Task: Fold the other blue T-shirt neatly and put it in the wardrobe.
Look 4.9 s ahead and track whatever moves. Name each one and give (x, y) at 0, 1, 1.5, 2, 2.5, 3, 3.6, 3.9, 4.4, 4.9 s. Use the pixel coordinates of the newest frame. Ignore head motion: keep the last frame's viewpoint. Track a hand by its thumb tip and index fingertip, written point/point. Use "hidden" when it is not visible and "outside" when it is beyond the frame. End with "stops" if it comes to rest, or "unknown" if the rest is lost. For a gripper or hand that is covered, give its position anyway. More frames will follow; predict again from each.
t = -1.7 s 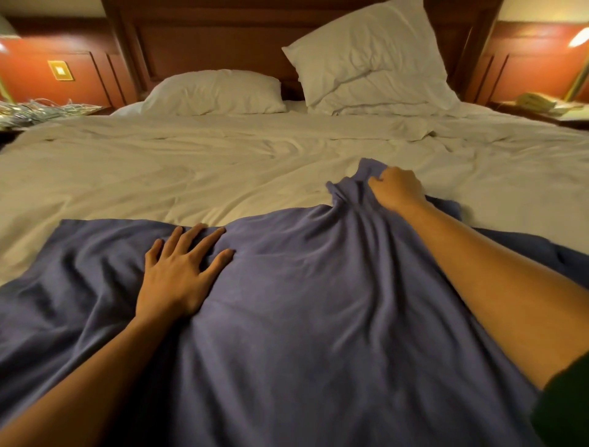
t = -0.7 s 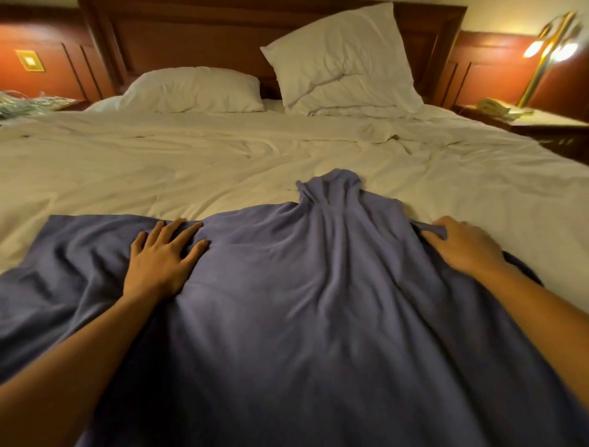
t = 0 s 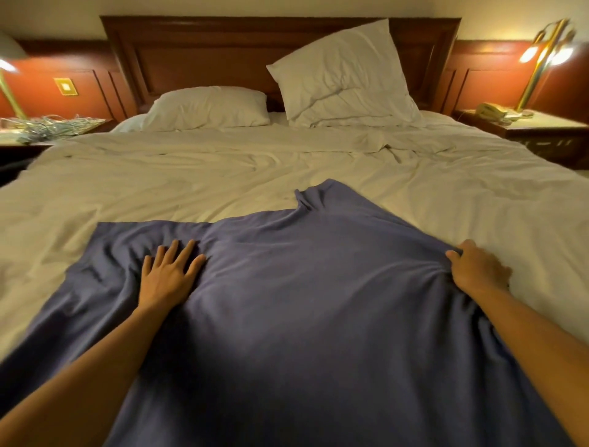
blue polo shirt: (294, 318) (261, 427) outside (267, 381) (271, 320) (274, 321) (245, 431) (247, 416) (255, 397) (251, 390)
left hand: (201, 260)/(191, 241) outside outside outside (56, 373)/(30, 341) outside outside outside outside/(84, 401) (211, 438)/(206, 365)
right hand: (453, 252)/(466, 254) outside outside (447, 398)/(456, 430) (424, 335)/(456, 313) (472, 346)/(496, 342) outside/(340, 438) (292, 409)/(327, 423) (426, 378)/(438, 349) (470, 360)/(486, 314)

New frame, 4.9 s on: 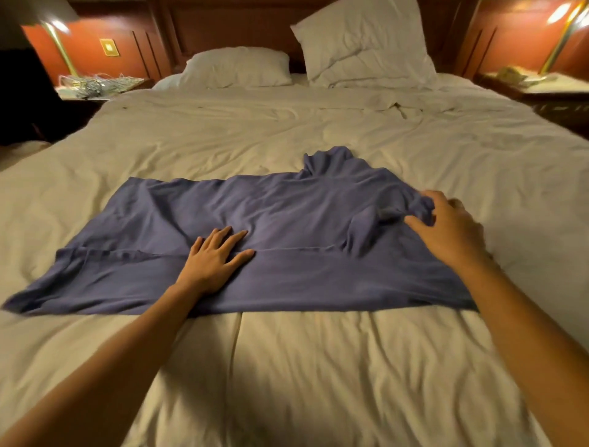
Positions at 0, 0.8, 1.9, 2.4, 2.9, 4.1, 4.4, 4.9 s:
blue polo shirt: (271, 241) (283, 247) (282, 242) (277, 243) (277, 244) (269, 250) (273, 251) (258, 251)
left hand: (249, 252)/(244, 230) (343, 215)/(328, 216) (356, 241)/(339, 229) (360, 259)/(353, 246) (340, 268)/(324, 247) (125, 263)/(113, 244) (190, 246)/(184, 224) (219, 191)/(213, 173)
right hand: (406, 221)/(423, 198) (400, 218)/(410, 207) (411, 243)/(431, 224) (440, 236)/(438, 239) (416, 268)/(431, 270) (374, 258)/(384, 239) (302, 240)/(311, 225) (275, 180)/(278, 173)

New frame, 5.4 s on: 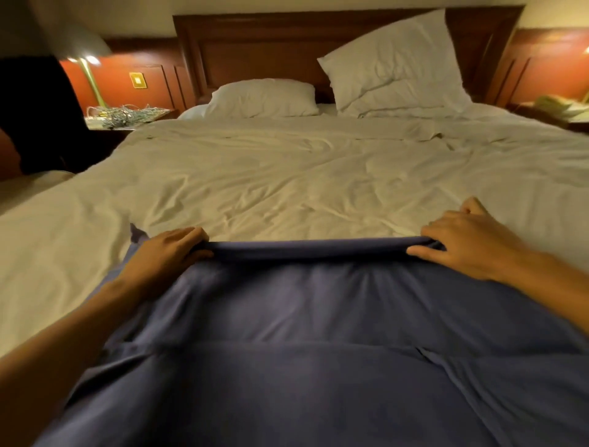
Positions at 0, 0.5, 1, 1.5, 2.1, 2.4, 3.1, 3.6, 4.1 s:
blue polo shirt: (313, 341) (332, 344) (321, 344) (345, 346) (340, 341) (336, 341) (335, 349) (339, 346) (322, 348)
left hand: (211, 251)/(202, 249) (168, 328)/(173, 317) (349, 305)/(331, 276) (490, 333)/(464, 305) (424, 281)/(416, 260) (426, 292)/(425, 264) (412, 294)/(391, 265) (164, 285)/(154, 265) (134, 277)/(111, 265)
right hand: (411, 250)/(431, 250) (434, 326)/(441, 328) (484, 277)/(487, 256) (526, 282)/(522, 286) (490, 279)/(486, 256) (506, 275)/(486, 260) (481, 271)/(496, 257) (304, 333)/(314, 296) (308, 341)/(315, 294)

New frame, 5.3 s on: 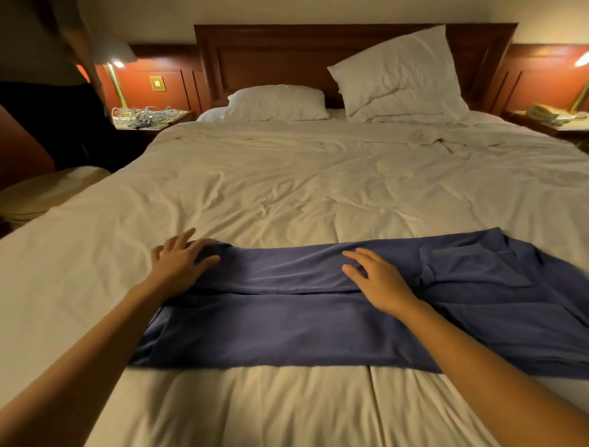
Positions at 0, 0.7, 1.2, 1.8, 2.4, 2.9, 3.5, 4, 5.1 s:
blue polo shirt: (359, 301) (363, 301) (393, 304) (469, 307) (475, 309) (486, 310) (466, 308) (457, 306) (461, 305)
left hand: (217, 257)/(215, 242) (202, 268)/(181, 248) (235, 280)/(231, 247) (373, 254)/(368, 256) (351, 323)/(344, 302) (385, 350)/(376, 350) (337, 282)/(330, 269) (322, 270)/(313, 260) (357, 226)/(350, 226)
right hand: (343, 264)/(343, 253) (350, 300)/(350, 273) (357, 302)/(363, 278) (412, 277)/(416, 265) (416, 283)/(414, 267) (441, 297)/(441, 291) (371, 309)/(374, 314) (365, 303)/(373, 306) (412, 310)/(424, 304)

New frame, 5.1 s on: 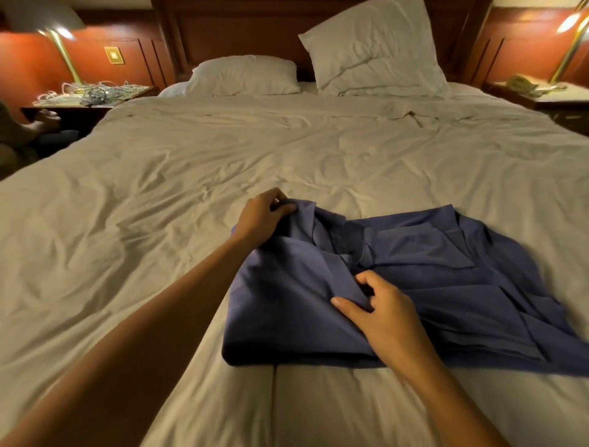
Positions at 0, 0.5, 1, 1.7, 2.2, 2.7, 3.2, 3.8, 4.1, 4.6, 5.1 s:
blue polo shirt: (391, 290) (394, 291) (390, 291) (387, 290) (377, 287) (384, 290) (396, 290) (390, 288) (380, 287) stops
left hand: (294, 207)/(287, 208) (260, 240)/(254, 227) (266, 256)/(262, 231) (256, 224)/(252, 218) (274, 200)/(270, 206) (278, 223)/(270, 209) (285, 309)/(283, 265) (260, 252)/(257, 248) (273, 225)/(264, 228) (270, 218)/(268, 210) (292, 255)/(283, 231)
right hand: (332, 299)/(347, 292) (309, 237)/(321, 234) (302, 232)/(317, 226) (297, 214)/(312, 243) (326, 181)/(328, 200) (336, 226)/(342, 215) (338, 295)/(368, 264) (347, 250)/(361, 243) (303, 223)/(325, 220) (324, 212)/(331, 198) (429, 245)/(439, 223)

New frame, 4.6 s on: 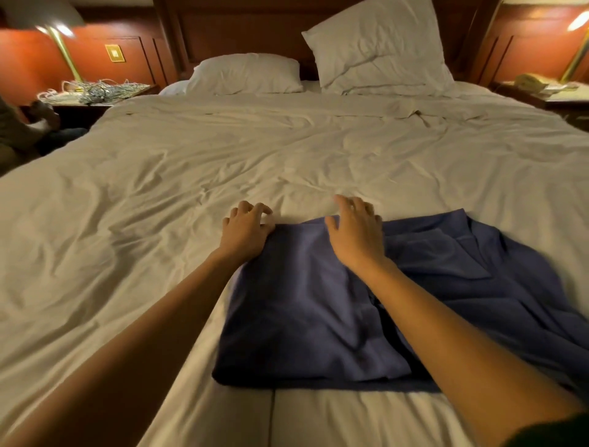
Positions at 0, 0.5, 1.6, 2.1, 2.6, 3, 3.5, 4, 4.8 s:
blue polo shirt: (387, 300) (387, 298) (377, 297) (312, 306) (298, 312) (279, 302) (324, 309) (324, 321) (321, 307)
left hand: (271, 222)/(268, 213) (293, 263)/(284, 236) (290, 260)/(284, 239) (200, 209)/(226, 225) (264, 301)/(219, 243) (236, 282)/(240, 190) (280, 267)/(260, 238) (214, 338)/(199, 321) (240, 234)/(242, 245)
right hand: (328, 217)/(335, 202) (441, 255)/(451, 230) (467, 262)/(474, 251) (260, 216)/(268, 210) (304, 230)/(303, 214) (303, 230)/(323, 213) (400, 320)/(418, 294) (427, 358)/(452, 352) (382, 240)/(393, 251)

